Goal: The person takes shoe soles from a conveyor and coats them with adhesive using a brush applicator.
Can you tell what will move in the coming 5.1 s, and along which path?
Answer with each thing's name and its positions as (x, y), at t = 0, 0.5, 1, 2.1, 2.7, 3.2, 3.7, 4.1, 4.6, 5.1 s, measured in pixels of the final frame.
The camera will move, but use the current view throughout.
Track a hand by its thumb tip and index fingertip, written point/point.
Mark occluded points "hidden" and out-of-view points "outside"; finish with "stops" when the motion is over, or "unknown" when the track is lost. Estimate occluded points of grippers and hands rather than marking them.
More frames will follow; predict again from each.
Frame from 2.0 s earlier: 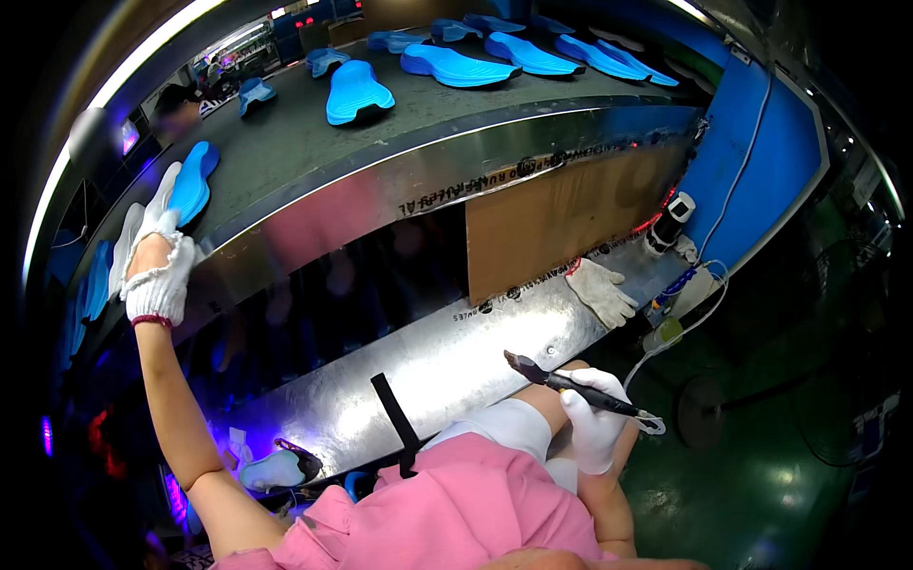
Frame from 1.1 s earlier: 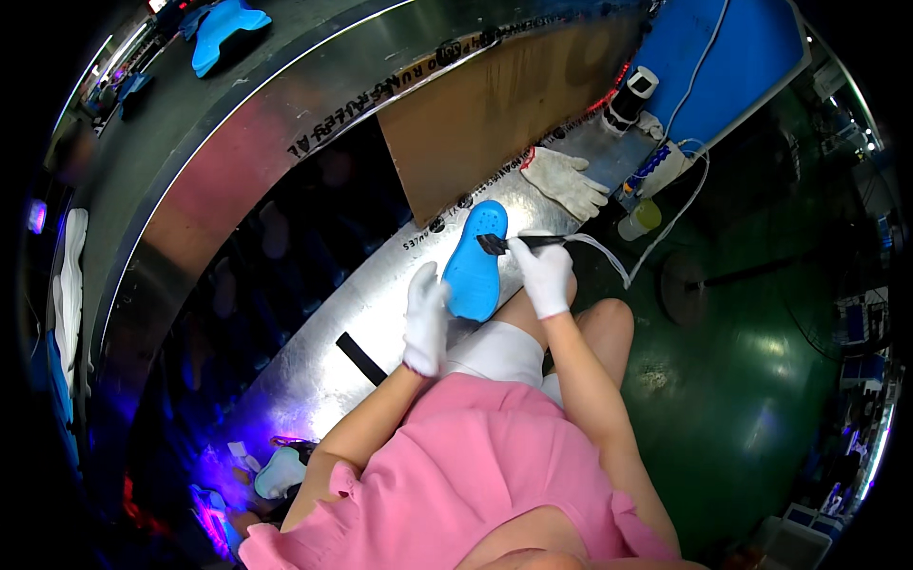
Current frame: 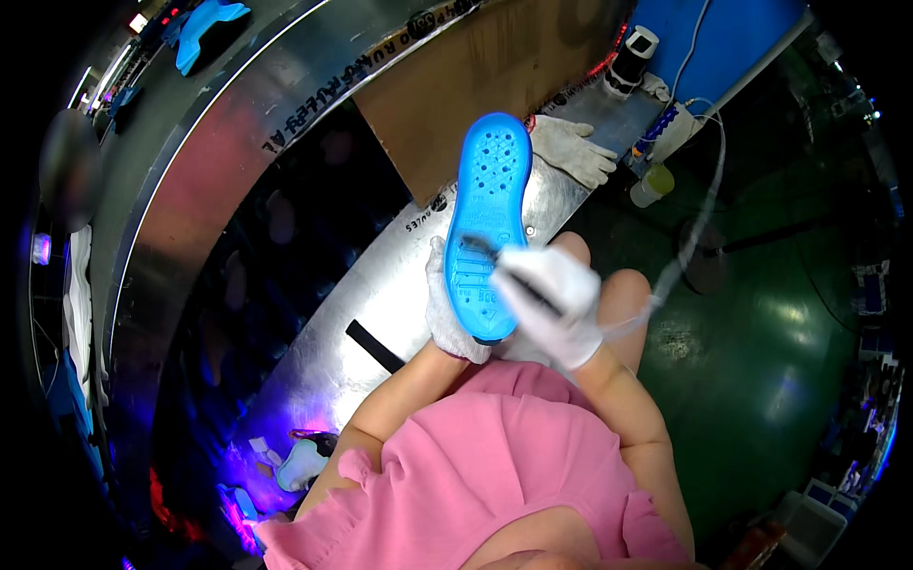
black brush applicator with tube: (521, 281) (534, 276) (510, 323) (539, 338) (591, 370) (576, 325) (615, 298) (629, 274) (527, 224) (525, 297)
blue shoe sole: (486, 228) (469, 201) (518, 239) (510, 234) (439, 217) (133, 151) stops
white shoe sole: (81, 299) (81, 299) (81, 299) (81, 299) (81, 299) (81, 299) (123, 327) (494, 258) (495, 244) (509, 261)
left hand: (424, 240)/(496, 223) (397, 211)/(492, 196) (434, 183)/(496, 205) (457, 202)/(480, 186) (339, 257)/(411, 207) (118, 301)/(113, 271) (170, 370)/(164, 360) (510, 326)/(507, 315) (459, 248)/(504, 243) (467, 258)/(521, 246)
right hand: (502, 277)/(500, 266) (506, 282)/(518, 265) (489, 329)/(489, 316) (540, 349)/(525, 334) (558, 372)/(575, 355) (559, 338)/(571, 317) (601, 302)/(609, 279) (623, 273)/(626, 261) (511, 234)/(519, 238) (517, 284)/(525, 268)

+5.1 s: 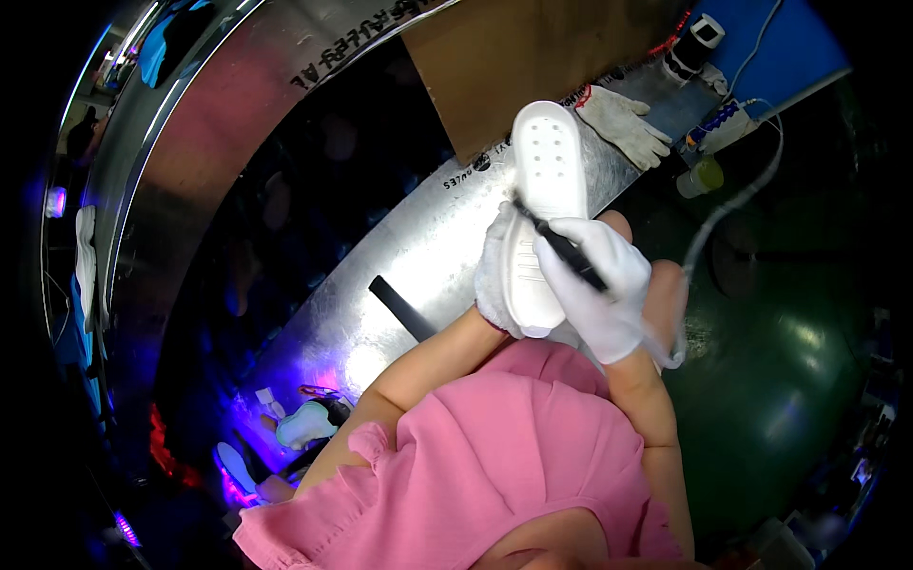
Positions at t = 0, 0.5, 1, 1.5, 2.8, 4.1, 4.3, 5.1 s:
black brush applicator with tube: (564, 249) (527, 302) (540, 297) (545, 258) (491, 344) (519, 313) (551, 282) (564, 313)
white shoe sole: (544, 214) (520, 202) (496, 179) (487, 183) (483, 188) (521, 234) (529, 232) (518, 237)
left hand: (499, 205)/(558, 200) (460, 196)/(552, 196) (431, 172)/(519, 162) (419, 174)/(519, 160) (423, 170)/(520, 168) (499, 220)/(529, 201) (513, 197)/(532, 190) (515, 205)/(526, 202)
right hand: (556, 235)/(568, 217) (534, 274)/(535, 265) (520, 286)/(527, 275) (509, 259)/(523, 245) (487, 320)/(488, 306) (516, 307)/(513, 290) (533, 298)/(533, 277) (539, 322)/(541, 302)

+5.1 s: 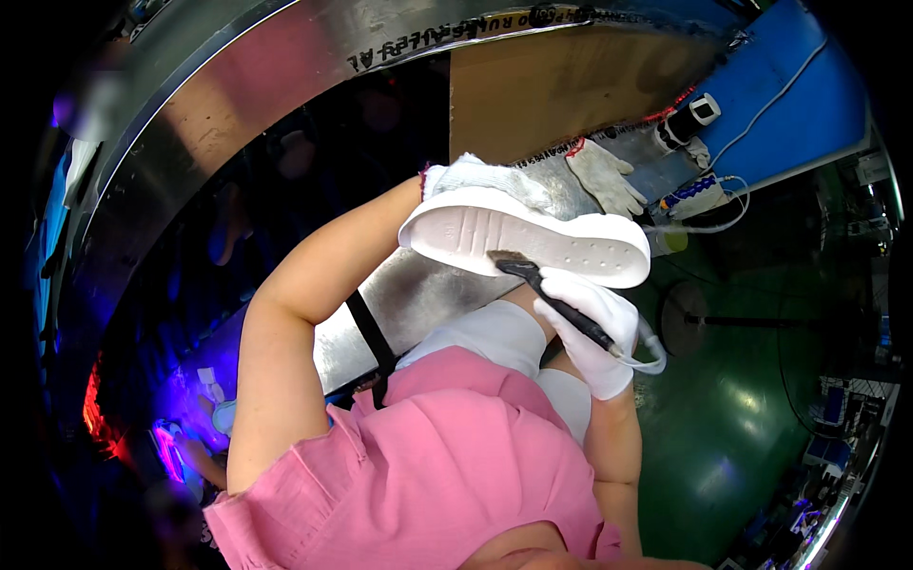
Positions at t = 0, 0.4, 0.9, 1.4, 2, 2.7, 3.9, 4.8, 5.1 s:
black brush applicator with tube: (564, 308) (550, 341) (493, 357) (528, 330) (551, 340) (578, 236) (566, 299) (465, 366) (454, 369)
white shoe sole: (525, 239) (521, 231) (563, 204) (523, 244) (500, 215) (490, 245) (509, 259) (477, 209) (466, 202)
left hand: (528, 211)/(534, 213) (513, 210)/(535, 207) (532, 154)/(584, 196) (518, 199)/(533, 205) (457, 178)/(508, 217) (448, 251)/(503, 267) (480, 327)/(527, 325) (468, 279)/(504, 276) (422, 232)/(491, 245)
right hand: (537, 315)/(546, 294) (532, 328)/(537, 310) (469, 327)/(476, 312) (524, 328)/(523, 311) (520, 349)/(535, 322) (559, 236)/(571, 230) (525, 303)/(531, 287) (464, 350)/(461, 335) (456, 355)/(458, 340)

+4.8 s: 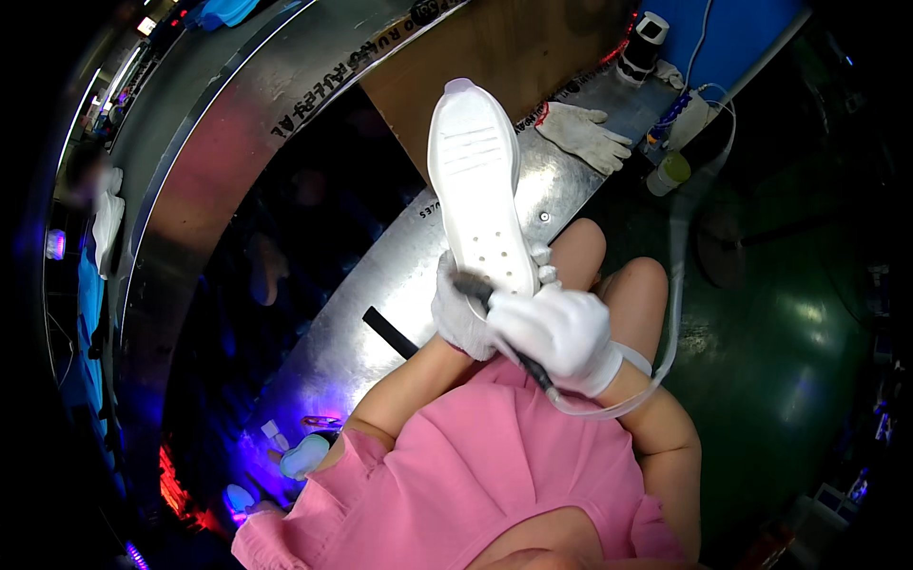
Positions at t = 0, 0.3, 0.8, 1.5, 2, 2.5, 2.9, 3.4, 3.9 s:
black brush applicator with tube: (511, 339) (502, 345) (502, 333) (515, 305) (536, 334) (522, 351) (558, 311) (535, 320) (502, 369)
white shoe sole: (479, 192) (468, 190) (469, 169) (540, 205) (524, 233) (510, 230) (497, 217) (493, 208) (474, 162)
left hand: (493, 259)/(526, 246) (439, 230)/(506, 221) (442, 203)/(503, 195) (450, 210)/(503, 213) (472, 205)/(495, 207) (464, 190)/(483, 199) (448, 182)/(469, 189) (431, 169)/(465, 183) (407, 173)/(491, 184)
right hand: (508, 325)/(497, 310) (502, 332)/(497, 316) (498, 324)/(484, 314) (507, 332)/(484, 307) (516, 321)/(497, 303) (531, 332)/(505, 318) (549, 320)/(536, 310) (520, 323)/(505, 312) (487, 358)/(487, 345)

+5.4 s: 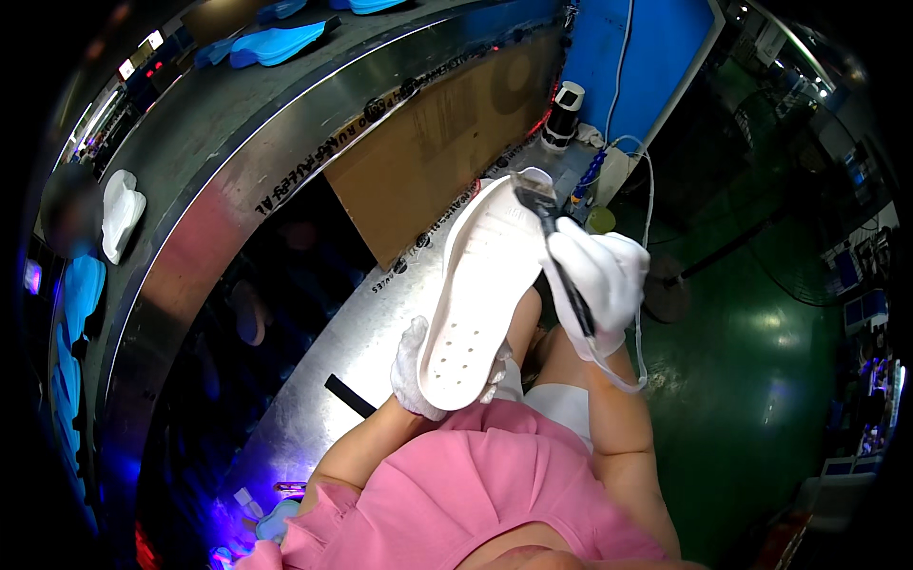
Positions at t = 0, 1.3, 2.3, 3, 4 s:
black brush applicator with tube: (564, 271) (599, 296) (560, 305) (545, 312) (479, 327)
white shoe sole: (485, 289) (321, 211) (168, 106) stops
white shoe sole: (121, 214) (121, 214) (145, 235) (439, 290) (478, 302)
left hand: (409, 309)/(490, 310) (223, 283)/(332, 220) (192, 277)/(199, 272) (403, 298)/(455, 289) (421, 331)/(490, 306)
right hand: (538, 256)/(549, 239) (580, 293)/(588, 276) (554, 307)/(554, 291) (540, 308)/(539, 303) (479, 326)/(476, 313)

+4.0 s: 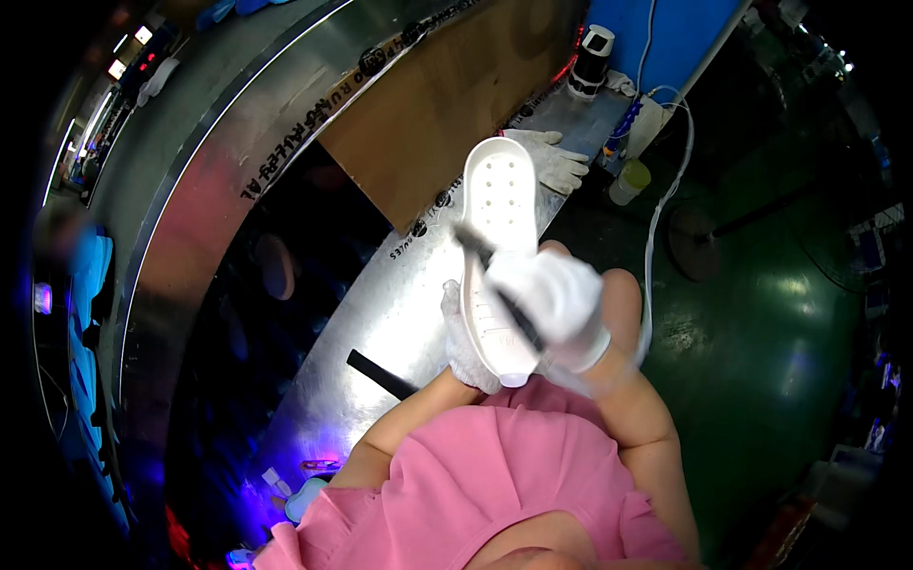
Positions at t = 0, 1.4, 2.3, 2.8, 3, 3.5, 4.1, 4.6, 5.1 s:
black brush applicator with tube: (502, 289) (499, 351) (497, 385) (492, 356) (498, 350) (509, 369) (504, 340) (478, 392) (588, 307)
white shoe sole: (501, 256) (459, 228) (480, 226) (510, 242) (518, 265) (486, 228) (492, 268) (470, 205) (419, 284)
left hand: (439, 288)/(514, 259) (399, 247)/(469, 221) (397, 211)/(496, 203) (416, 206)/(499, 215) (447, 218)/(502, 234) (415, 181)/(501, 196) (440, 214)/(496, 242) (378, 163)/(485, 162) (372, 283)/(433, 263)
right hand: (503, 287)/(499, 274) (481, 340)/(485, 328) (482, 374)/(476, 356) (487, 366)/(473, 350) (490, 374)/(467, 358) (484, 363)/(476, 351) (496, 364)/(476, 343) (460, 391)/(455, 372) (574, 312)/(582, 290)

